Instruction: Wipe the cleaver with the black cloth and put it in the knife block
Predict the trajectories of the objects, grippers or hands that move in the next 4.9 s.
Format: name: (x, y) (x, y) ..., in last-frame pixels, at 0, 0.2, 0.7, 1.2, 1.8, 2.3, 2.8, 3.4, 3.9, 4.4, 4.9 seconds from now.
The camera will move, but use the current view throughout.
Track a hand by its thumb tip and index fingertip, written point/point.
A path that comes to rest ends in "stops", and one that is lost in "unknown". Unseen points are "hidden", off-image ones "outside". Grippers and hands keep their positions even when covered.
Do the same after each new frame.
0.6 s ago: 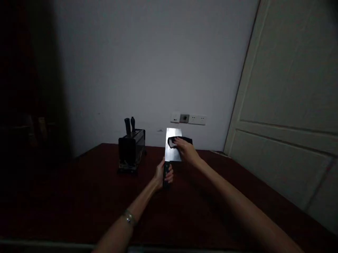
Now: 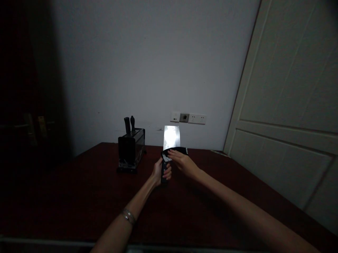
steel cleaver with black handle: (170, 148) (173, 151) (170, 147) (173, 151) (174, 153) (174, 147) (175, 153) (173, 153) (171, 146) (176, 154) (173, 152)
black cloth with pale underside: (176, 153) (178, 139) (174, 152) (176, 135) (177, 131) (172, 153) (181, 127) (177, 134) (171, 152) (183, 128) (180, 139)
right hand: (173, 161)/(166, 157) (176, 144)/(170, 141) (171, 160)/(164, 156) (173, 142)/(168, 138) (175, 136)/(169, 133) (171, 161)/(163, 156) (178, 131)/(173, 126) (174, 139)/(169, 135) (169, 162)/(162, 157) (178, 134)/(174, 129) (178, 145)/(172, 141)

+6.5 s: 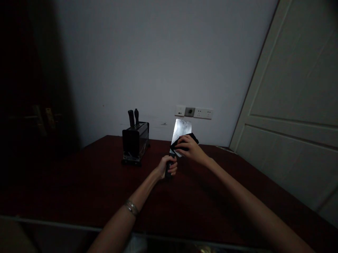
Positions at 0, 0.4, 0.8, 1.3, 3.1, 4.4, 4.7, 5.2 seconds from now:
black cloth with pale underside: (185, 141) (182, 142) (181, 142) (182, 141) hidden (183, 144) (184, 147) (185, 150)
left hand: (176, 160)/(173, 162) (175, 161)/(173, 162) (176, 162)/(173, 163) (177, 163)/(173, 164) (177, 153)/(175, 158) (183, 161)/(176, 160) stops

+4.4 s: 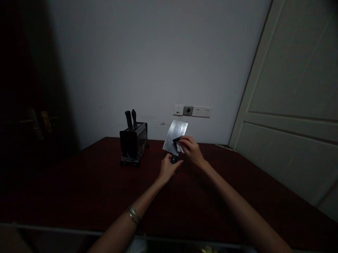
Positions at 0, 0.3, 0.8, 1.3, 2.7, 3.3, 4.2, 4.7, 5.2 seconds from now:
steel cleaver with black handle: (173, 143) (174, 142) (175, 142) (175, 141) (169, 143) (174, 143) (175, 140) (192, 124) (201, 129)
black cloth with pale underside: (181, 143) (183, 146) (183, 149) (182, 149) (194, 154) (195, 169) (198, 172) stops
left hand: (182, 160)/(175, 160) (178, 158)/(177, 160) (179, 160)/(177, 161) (179, 159)/(176, 161) (177, 155)/(173, 158) (182, 157)/(178, 159) (183, 147)/(181, 152) (187, 136)/(190, 129) (198, 130)/(203, 130)
right hand: (182, 143)/(179, 141) (180, 152)/(175, 149) (180, 155)/(177, 155) (179, 154)/(177, 154) (191, 149)/(190, 150) (190, 166)/(188, 167) (179, 161)/(178, 166) (200, 138)/(203, 147) (205, 120)/(209, 140)

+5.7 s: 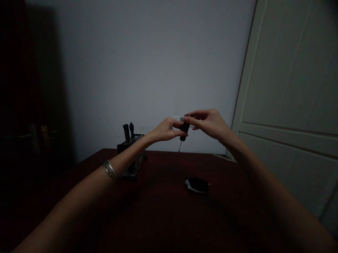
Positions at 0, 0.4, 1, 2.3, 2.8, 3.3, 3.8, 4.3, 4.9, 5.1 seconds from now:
steel cleaver with black handle: (182, 139) (175, 147) (152, 124) (134, 120) (134, 121) (133, 123) (133, 125) (134, 135) (136, 137) (137, 138)
left hand: (187, 135)/(187, 134) (179, 131)/(179, 131) (129, 92)/(135, 94) (107, 164)/(103, 165) stops
right hand: (183, 120)/(182, 121) (174, 120)/(174, 122) (146, 92)/(149, 95) (127, 95)/(131, 93) (127, 97)/(131, 97) (126, 99)/(131, 98) (126, 102)/(131, 102) (128, 114)/(131, 112) (131, 128)/(134, 126) (132, 130)/(134, 128)

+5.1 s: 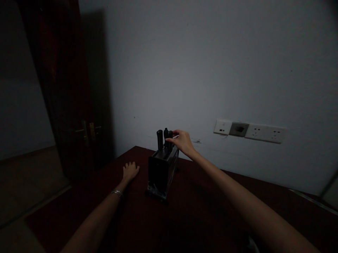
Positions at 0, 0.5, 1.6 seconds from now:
left hand: (138, 166)/(134, 166) (138, 166)/(135, 165) (134, 148)/(134, 151)
right hand: (167, 138)/(170, 135) (168, 138)/(172, 135) (207, 220)/(204, 208)

